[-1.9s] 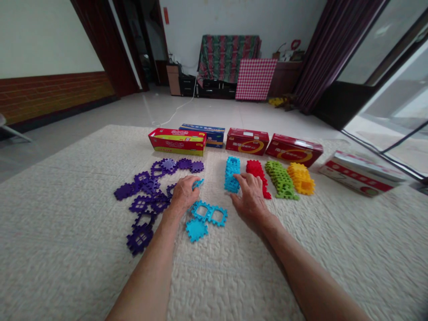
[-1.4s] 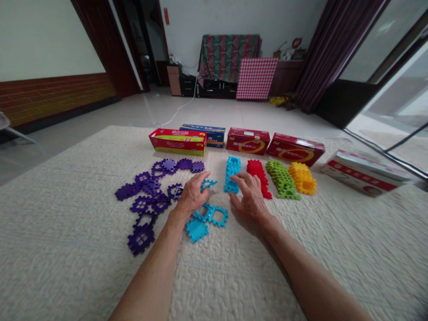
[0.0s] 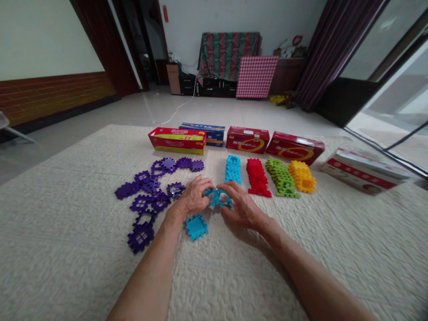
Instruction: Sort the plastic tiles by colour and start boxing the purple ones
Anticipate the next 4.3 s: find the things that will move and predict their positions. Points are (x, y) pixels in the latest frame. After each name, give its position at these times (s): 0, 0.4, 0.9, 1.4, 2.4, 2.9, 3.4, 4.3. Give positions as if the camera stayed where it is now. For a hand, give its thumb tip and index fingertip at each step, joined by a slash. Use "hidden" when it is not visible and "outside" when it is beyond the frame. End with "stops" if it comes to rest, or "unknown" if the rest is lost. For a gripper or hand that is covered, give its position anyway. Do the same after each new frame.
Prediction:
blue square frame tile: (225, 199) (233, 187) (230, 187) hidden hidden hidden hidden hidden
blue square frame tile: (211, 196) (209, 193) (213, 190) (216, 193) (229, 190) (230, 191) hidden hidden
solid blue square tile: (196, 226) (196, 226) (196, 226) (196, 226) (196, 226) (196, 226) (196, 226) (200, 236)
left hand: (206, 198)/(216, 191) (206, 189)/(209, 189) (212, 188)/(214, 185) (218, 191)/(224, 185) (190, 175)/(192, 169) (187, 174)/(190, 169) (198, 193)/(205, 188) (190, 205)/(198, 203)
right hand: (225, 207)/(215, 189) (233, 194)/(228, 178) (229, 193)/(225, 180) (220, 203)/(214, 188) (230, 198)/(226, 181) (232, 198)/(227, 180) (197, 237)/(192, 217) (200, 251)/(195, 237)

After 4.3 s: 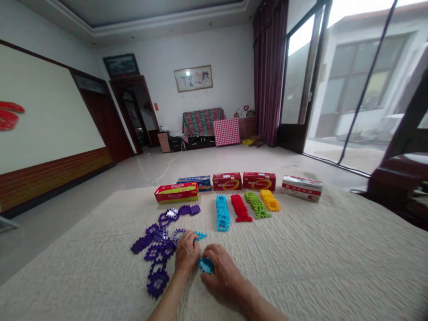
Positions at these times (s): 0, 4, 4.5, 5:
solid blue square tile: (206, 265) hidden (206, 230) (212, 209)

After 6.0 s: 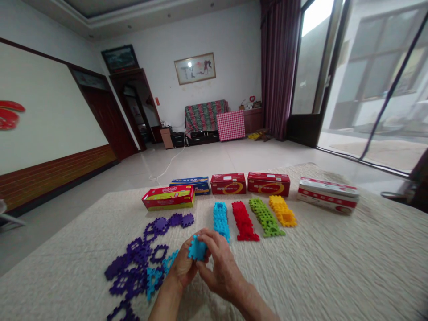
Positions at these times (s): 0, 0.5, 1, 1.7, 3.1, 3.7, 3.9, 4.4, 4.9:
solid blue square tile: (197, 249) (221, 243) (220, 249) hidden hidden hidden hidden hidden hidden
blue triangular tile: (170, 261) (170, 261) (170, 261) (156, 270) (207, 291) (213, 273) (214, 264) hidden hidden
blue triangular tile: (153, 280) (153, 280) (153, 280) hidden (189, 271) (193, 255) (193, 256) (212, 262) (214, 265)
left hand: (205, 240)/(209, 234) (182, 234)/(180, 228) (201, 240)/(201, 233) (163, 262)/(169, 245) (195, 263)/(198, 266) (197, 251)/(195, 243) (196, 251)/(195, 243) (215, 257)/(219, 249) (217, 263)/(218, 246)
right hand: (204, 266)/(196, 241) (229, 249)/(222, 231) (226, 261)/(216, 241) (186, 281)/(176, 259) (219, 288)/(211, 269) (226, 273)/(216, 257) (227, 263)/(219, 248) (230, 274)/(222, 252) (231, 269)/(223, 251)

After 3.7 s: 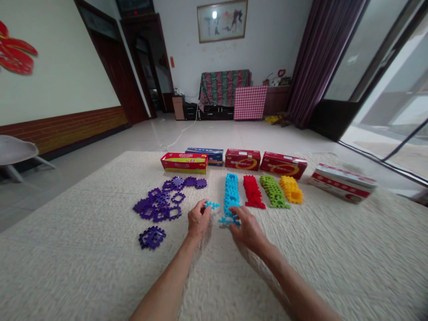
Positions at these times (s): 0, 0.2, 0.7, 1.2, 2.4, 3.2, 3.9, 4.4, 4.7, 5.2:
blue triangular tile: (212, 206) (212, 206) (228, 212) (230, 215) hidden hidden hidden hidden hidden hidden
pile of purple tiles: (160, 203) (160, 203) (160, 203) (160, 203) (160, 203) (162, 201) (167, 209) (171, 208) (171, 207) (173, 214)
solid purple square tile: (201, 183) (201, 183) (201, 183) (201, 183) hidden (190, 196) (195, 203) stops
left hand: (210, 207)/(208, 201) (210, 207)/(208, 201) (226, 213)/(230, 208) (227, 218)/(229, 206) (208, 187)/(207, 180) (194, 187)/(191, 186) (165, 184)/(163, 183) (165, 188)/(165, 187) (163, 182)/(165, 181) (177, 184)/(180, 181)
right hand: (234, 225)/(227, 213) (236, 219)/(231, 207) (238, 226)/(234, 210) (239, 224)/(234, 210) (236, 220)/(235, 207) (235, 220)/(234, 208) (233, 222)/(230, 211) (185, 210)/(191, 194) (186, 189)/(194, 179) (182, 189)/(188, 183)

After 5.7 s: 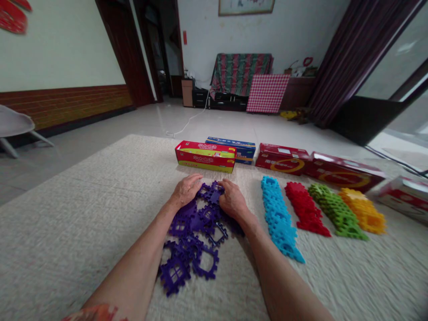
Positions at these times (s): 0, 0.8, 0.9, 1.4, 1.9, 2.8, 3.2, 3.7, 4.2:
purple window tile: (214, 192) (211, 195) (211, 194) (223, 186) (225, 186) (243, 183) stops
solid purple square tile: (236, 226) (236, 226) (236, 226) (236, 226) (236, 226) (236, 226) (237, 226) (239, 221) (236, 216)
left hand: (201, 183)/(205, 179) (204, 191)/(209, 190) (204, 191)/(209, 191) (204, 191)/(208, 190) (203, 190)/(208, 188) (204, 190)/(208, 189) (204, 190)/(208, 190) (214, 196)/(217, 190) (220, 222)/(224, 198)
right hand: (226, 196)/(217, 185) (221, 195)/(217, 188) (221, 195)/(218, 188) (230, 185)/(228, 186) (228, 191)/(226, 179) (247, 190)/(238, 179) (242, 238)/(235, 216) (240, 234)/(232, 214) (238, 225)/(229, 207)

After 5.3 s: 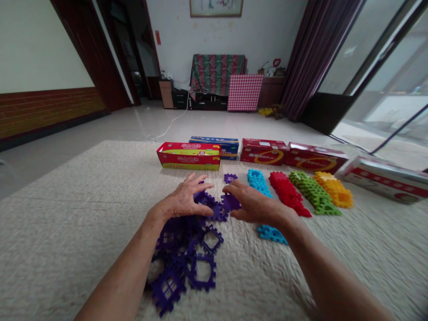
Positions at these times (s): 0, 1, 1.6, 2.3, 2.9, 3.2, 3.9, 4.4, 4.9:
solid purple square tile: (231, 202) (230, 178) (229, 178) (229, 178) (229, 178) (229, 178) (229, 178) hidden hidden
purple square frame tile: hidden (196, 188) (198, 190) (195, 189) (202, 187) (219, 180) (218, 195) (230, 176) (229, 177)
left hand: (210, 211)/(212, 187) (187, 184)/(190, 183) (191, 188)/(196, 185) (192, 186)/(194, 178) (200, 186)/(200, 179) (196, 182)/(196, 176) (183, 177)/(182, 173) stops
right hand: (234, 211)/(223, 195) (231, 183)/(229, 171) (208, 197)/(208, 188) (203, 200)/(202, 198) (204, 190)/(205, 188) (214, 187)/(213, 182) (221, 201)/(215, 193) (234, 178)/(229, 169) (217, 211)/(213, 198)

